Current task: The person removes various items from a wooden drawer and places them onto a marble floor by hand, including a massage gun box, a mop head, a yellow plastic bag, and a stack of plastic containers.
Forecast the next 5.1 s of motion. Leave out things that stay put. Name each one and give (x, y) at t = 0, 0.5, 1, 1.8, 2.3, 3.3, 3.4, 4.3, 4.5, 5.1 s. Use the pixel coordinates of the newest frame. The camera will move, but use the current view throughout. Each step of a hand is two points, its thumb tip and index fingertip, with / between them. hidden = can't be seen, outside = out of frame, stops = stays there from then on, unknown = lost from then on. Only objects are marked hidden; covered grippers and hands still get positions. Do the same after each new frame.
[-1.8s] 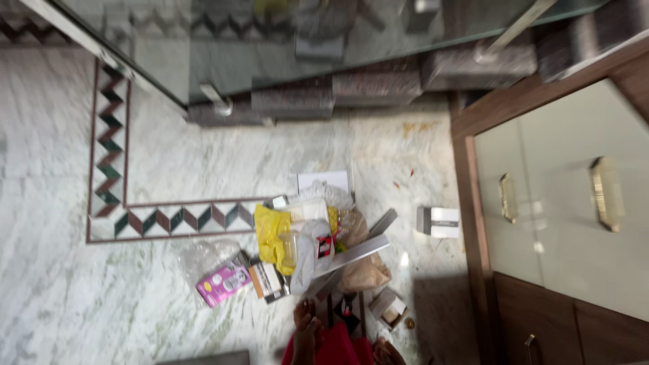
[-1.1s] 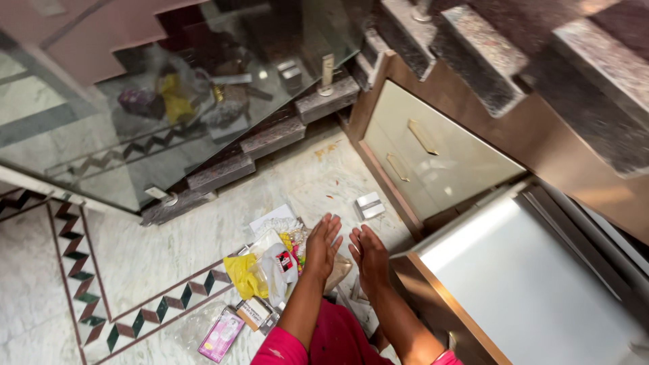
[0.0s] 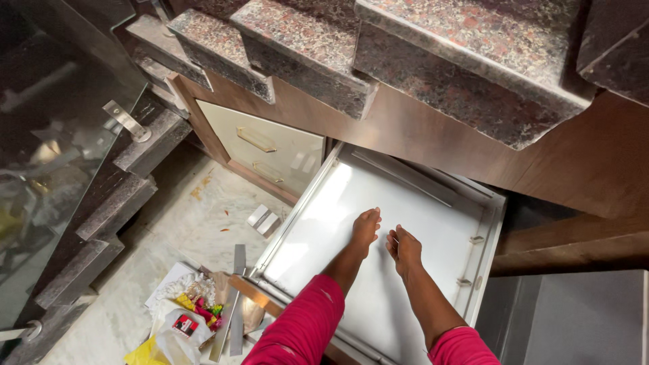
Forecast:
silver metal strip: (404, 176) (404, 176) (395, 185) (388, 209) (352, 223) (217, 222) (195, 227) (124, 314) (154, 331) (213, 308)
left hand: (377, 210)/(376, 211) (399, 233)/(378, 219) (376, 254)/(381, 229) (362, 262)/(369, 240) (337, 220)/(334, 221) (170, 236)/(180, 228) (146, 245)/(156, 236) (139, 326)/(142, 323) (166, 342)/(169, 340) (225, 337)/(228, 336)
right hand: (398, 227)/(395, 228) (423, 212)/(416, 212) (423, 203)/(431, 193) (412, 251)/(429, 232) (391, 263)/(398, 239) (272, 222)/(282, 199) (248, 223)/(257, 203) (162, 334)/(165, 333) (182, 360)/(184, 357) (232, 334)/(234, 333)

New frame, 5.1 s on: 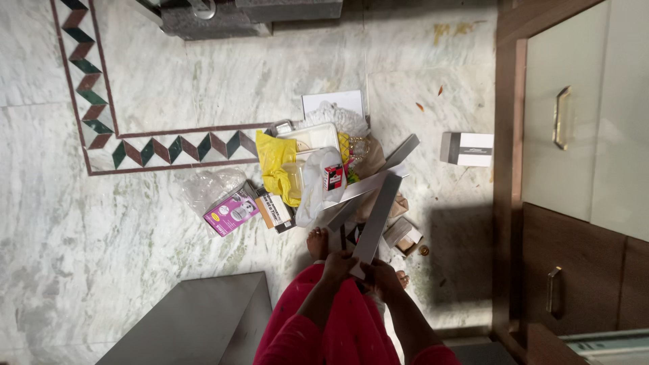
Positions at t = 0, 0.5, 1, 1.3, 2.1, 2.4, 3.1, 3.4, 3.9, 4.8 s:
silver metal strip: (376, 223) (372, 191) (373, 180) (372, 181) (347, 186) stops
left hand: (356, 257)/(356, 254) (347, 232)/(345, 223) (338, 223)/(337, 213) (341, 230)/(337, 219) (359, 264)/(364, 254) outside/(523, 345) outside outside outside outside
right hand: (365, 264)/(364, 261) (355, 226)/(355, 223) (348, 221)/(347, 224) (346, 229)/(345, 228) (375, 285)/(378, 268) outside outside outside outside outside

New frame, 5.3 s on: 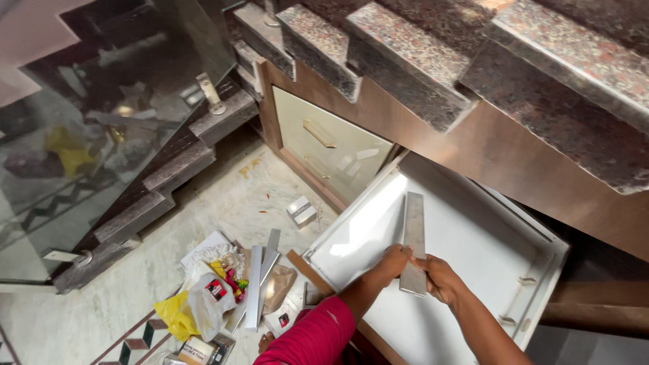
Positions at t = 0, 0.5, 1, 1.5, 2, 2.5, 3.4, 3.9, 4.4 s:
silver metal strip: (414, 243) (336, 236) (248, 287) (258, 291) (265, 279) (265, 269) (260, 285) stops
white drawer with wooden front: (436, 264) (436, 264) (436, 264) (436, 264) (436, 264) (436, 264) (436, 264) (424, 260) (417, 276)
left hand: (410, 248)/(410, 254) (329, 245)/(341, 245) (247, 295)/(256, 297) (257, 313)/(261, 309) (266, 309)/(263, 303) (257, 306)/(253, 305) (253, 313)/(253, 312) (303, 299)/(299, 265) (363, 345)/(364, 325)
right hand: (413, 256)/(412, 260) (325, 282)/(323, 267) (253, 325)/(249, 316) (262, 321)/(262, 314) (276, 309)/(277, 306) (269, 309)/(270, 310) (280, 312)/(278, 308) (345, 331)/(343, 316) outside

